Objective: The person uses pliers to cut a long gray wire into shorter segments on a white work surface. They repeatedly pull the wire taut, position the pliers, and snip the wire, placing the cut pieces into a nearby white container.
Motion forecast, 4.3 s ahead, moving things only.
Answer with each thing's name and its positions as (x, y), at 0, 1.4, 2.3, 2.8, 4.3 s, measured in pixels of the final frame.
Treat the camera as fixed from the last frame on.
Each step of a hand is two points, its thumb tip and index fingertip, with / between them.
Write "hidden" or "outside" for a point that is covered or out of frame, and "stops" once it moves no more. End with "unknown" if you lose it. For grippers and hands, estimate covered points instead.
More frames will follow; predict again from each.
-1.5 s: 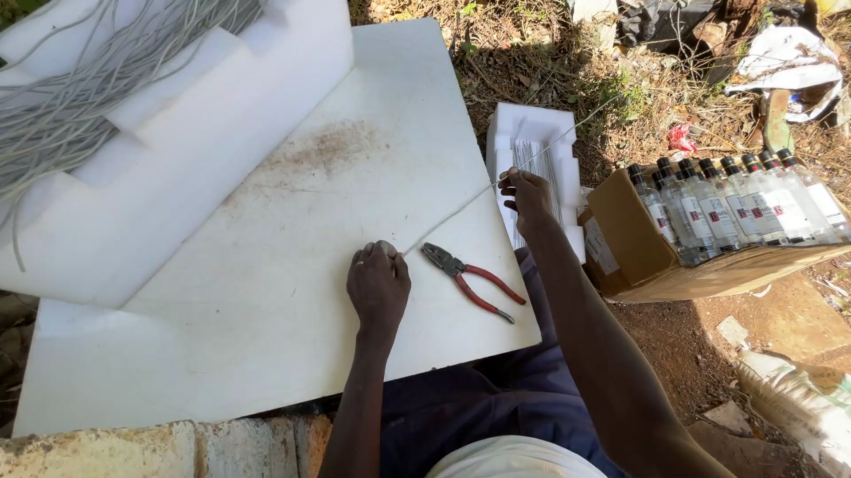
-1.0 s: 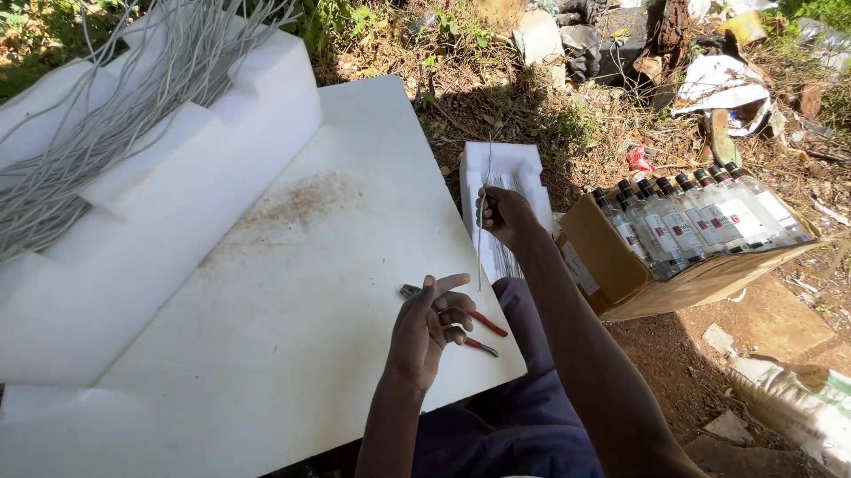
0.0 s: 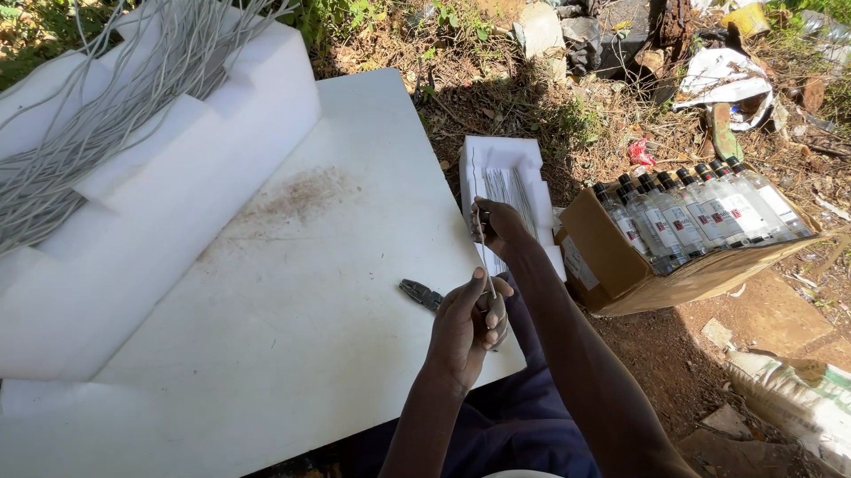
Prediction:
gray wire: (479, 226) (453, 267) (408, 263) (408, 259) (402, 254)
red-handled pliers: (429, 299) (429, 299) (472, 283) (481, 242) (458, 236)
left hand: (480, 269)/(508, 295) (450, 280)/(463, 278) (384, 294)/(382, 294) (369, 292)/(366, 293) (360, 283)/(362, 286)
right hand: (476, 199)/(475, 209) (491, 180)/(478, 190) (494, 290)/(492, 286) (508, 245)/(495, 237) (484, 243)/(474, 222)

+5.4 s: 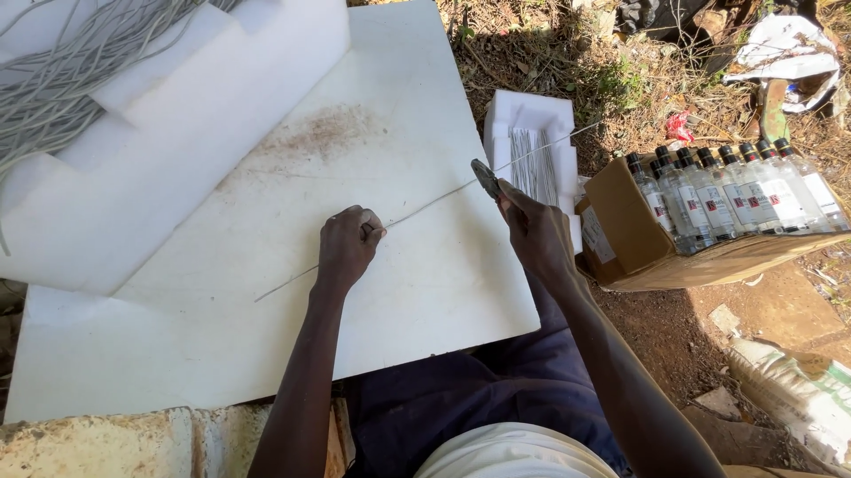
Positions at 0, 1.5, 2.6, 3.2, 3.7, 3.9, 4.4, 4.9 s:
gray wire: (425, 207) (361, 234) (362, 234) (334, 237) (321, 231) (353, 182) (468, 151) (485, 144)
red-handled pliers: (496, 193) (502, 174) (493, 198) (505, 176) (492, 185) (448, 219) (437, 228) (437, 228)
left hand: (380, 233)/(378, 234) (304, 263)/(306, 261) (303, 265)/(305, 261) (285, 260)/(290, 259) (281, 257)/(285, 259) (335, 208)/(338, 212) (466, 124)/(473, 128) (490, 134)/(490, 138)
right hand: (509, 204)/(500, 182) (511, 189)/(505, 164) (503, 208)/(493, 188) (510, 197)/(509, 167) (490, 204)/(497, 175) (447, 231)/(457, 204) (487, 203)/(444, 240) (524, 192)/(485, 211)

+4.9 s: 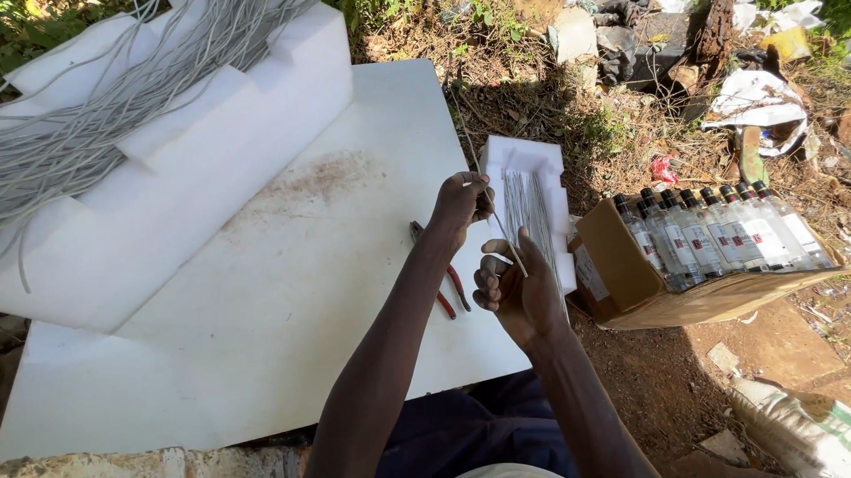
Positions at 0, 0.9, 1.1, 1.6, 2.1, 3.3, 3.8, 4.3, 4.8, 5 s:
gray wire: (481, 186) (502, 203) (506, 205) (514, 203) (541, 242) hidden hidden hidden hidden hidden
gray wire: hidden hidden hidden hidden hidden hidden hidden (199, 71) (178, 71) (168, 65)
left hand: (486, 177)/(486, 180) (514, 207)/(519, 210) (519, 208)/(523, 210) (522, 205)/(531, 209) (505, 205)/(497, 199) (439, 191)/(434, 179) (346, 101)/(349, 89) (213, 78)/(219, 75) (229, 91)/(217, 87) (221, 89)/(212, 72)
right hand: (519, 230)/(483, 247) (515, 248)/(502, 254) (520, 248)/(507, 252) (527, 247)/(506, 246) (550, 256)/(529, 250) (555, 252)/(553, 249) (563, 304)/(552, 300) (535, 307)/(522, 304) (521, 289)/(509, 287) (516, 286)/(503, 284)

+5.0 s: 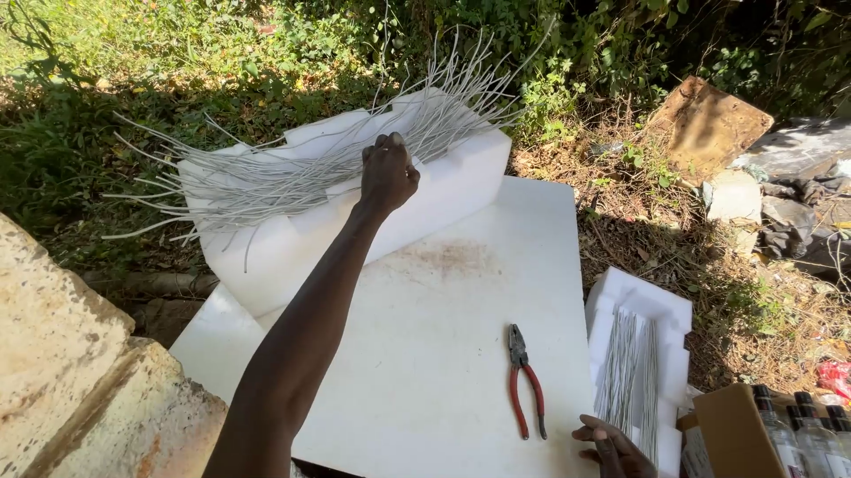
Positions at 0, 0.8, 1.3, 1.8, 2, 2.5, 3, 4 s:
gray wire: (379, 150) (420, 234) (452, 227) (511, 254) (478, 250) (430, 260) (417, 259) (473, 260)
left hand: (404, 173)/(404, 161) (501, 269)/(491, 271) (551, 331)/(534, 304) (517, 305)/(537, 287) (478, 288)/(502, 272) (434, 261)/(461, 279) (420, 260)/(450, 278) (493, 309)/(510, 312)
right hand: (597, 428)/(583, 419) (533, 338)/(537, 307) (555, 336)/(533, 339) (543, 366)/(517, 363) (530, 376)/(512, 382) (509, 373)/(496, 382) (494, 376)/(482, 381) (512, 352)/(497, 336)

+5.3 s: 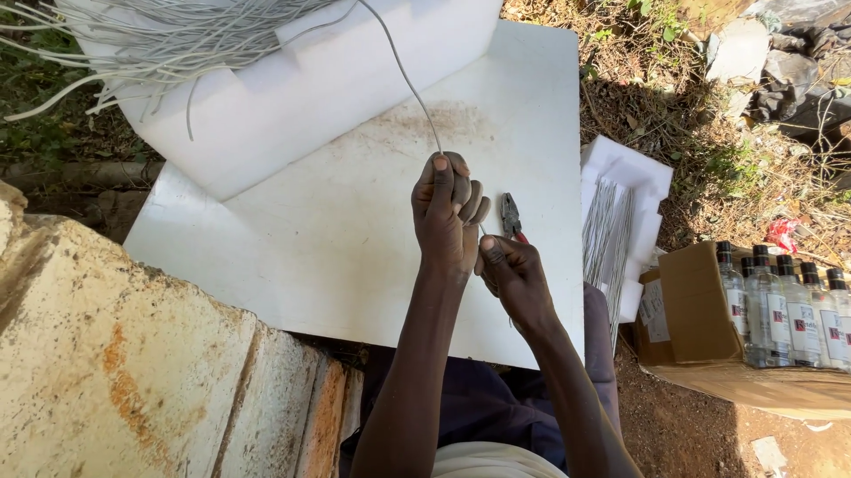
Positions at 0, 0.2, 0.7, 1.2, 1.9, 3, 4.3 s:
gray wire: (436, 139) (434, 140) (401, 138) (455, 132) (457, 137) (420, 148) (425, 134)
left hand: (440, 157)/(463, 177) (440, 156)/(462, 178) (401, 149)/(432, 159) (479, 162)/(498, 180) (479, 167)/(501, 190) (443, 164)/(461, 178) (459, 150)/(477, 150)
right hand: (485, 236)/(473, 274) (478, 238)/(470, 276) (495, 248)/(469, 276) (501, 216)/(491, 226) (509, 225)/(499, 236) (489, 238)/(485, 267) (510, 238)/(495, 260)

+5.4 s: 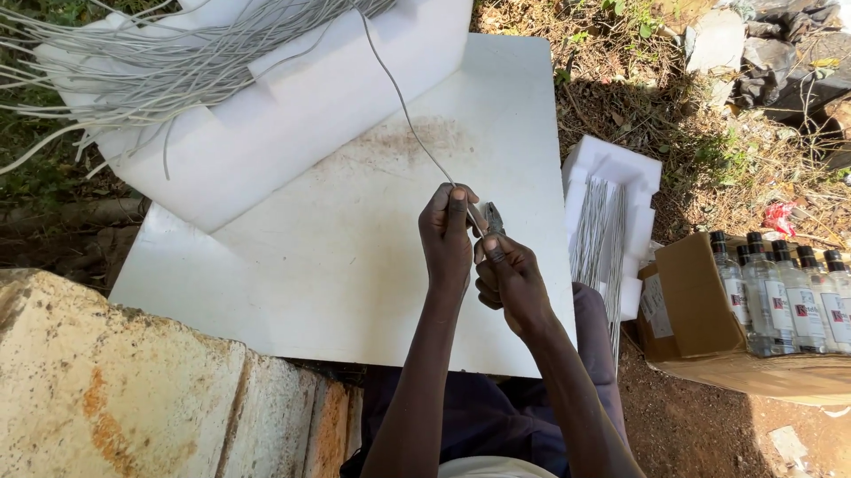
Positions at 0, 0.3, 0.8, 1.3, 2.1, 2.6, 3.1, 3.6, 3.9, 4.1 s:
gray wire: (439, 166) (443, 170) (437, 165) (457, 177) (458, 176) (453, 168) (474, 175) (462, 179) (465, 184) (467, 186)
left hand: (458, 188)/(476, 204) (459, 192)/(478, 209) (459, 183)/(475, 172) (469, 192)/(487, 211) (460, 184)/(481, 210) (463, 186)/(479, 173) (485, 196)/(495, 176) (482, 196)/(492, 189) (486, 201)/(493, 196) (486, 206)/(493, 202)
right hand: (487, 236)/(474, 260) (484, 245)/(472, 268) (499, 247)/(490, 272) (489, 237)/(478, 254) (488, 247)/(475, 260) (496, 246)/(485, 263) (488, 222)/(474, 234) (487, 227)/(477, 245) stops

